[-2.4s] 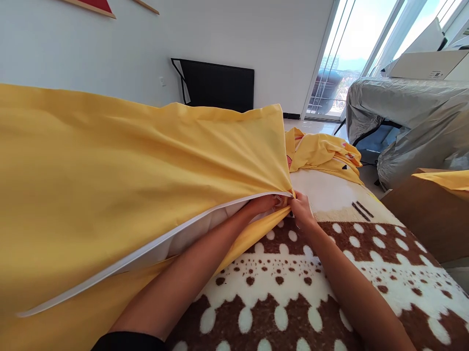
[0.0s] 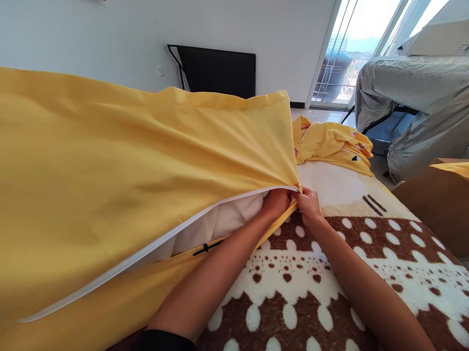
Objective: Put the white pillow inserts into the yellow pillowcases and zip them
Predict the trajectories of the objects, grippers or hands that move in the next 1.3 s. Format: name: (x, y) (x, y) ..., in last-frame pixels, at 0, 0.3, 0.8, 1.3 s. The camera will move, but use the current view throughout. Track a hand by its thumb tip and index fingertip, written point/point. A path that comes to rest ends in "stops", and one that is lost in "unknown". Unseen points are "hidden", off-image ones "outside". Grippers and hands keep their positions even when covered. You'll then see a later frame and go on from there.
yellow pillowcase with white insert: (150, 193) (150, 194) (145, 197) (135, 203)
left hand: (292, 193)/(292, 195) (290, 189)/(289, 188) (287, 190)/(291, 191) (275, 179)/(284, 192)
right hand: (289, 187)/(289, 194) (287, 187)/(287, 193) (289, 191)/(289, 192) (284, 199)/(281, 193)

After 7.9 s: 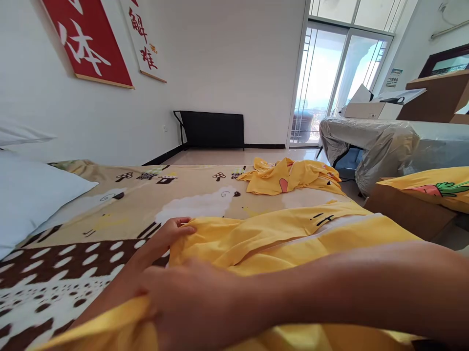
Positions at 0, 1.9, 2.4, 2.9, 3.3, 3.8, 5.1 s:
yellow pillowcase with white insert: (286, 249) hidden (242, 253) (243, 256) (235, 249) (254, 236) (263, 226)

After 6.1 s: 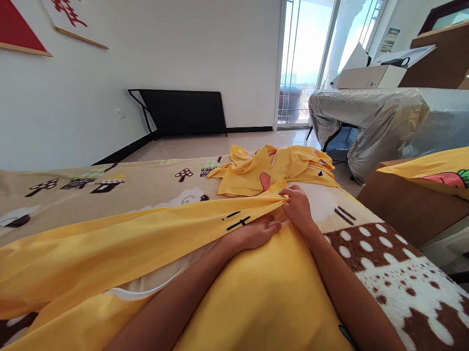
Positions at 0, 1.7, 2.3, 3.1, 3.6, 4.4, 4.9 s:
yellow pillowcase with white insert: (226, 271) (225, 276) (225, 276) (224, 277) (221, 277) stops
left hand: (281, 224)/(283, 218) (277, 213)/(283, 203) (281, 222)/(287, 222) (275, 207)/(281, 200) (285, 220)/(291, 222) (283, 214)/(289, 203) (282, 214)/(288, 200)
right hand: (289, 205)/(278, 197) (288, 202)/(280, 194) (289, 202)/(281, 190) (287, 199)/(278, 192) (283, 204)/(271, 197) (280, 206)/(272, 206) (285, 204)/(273, 198)

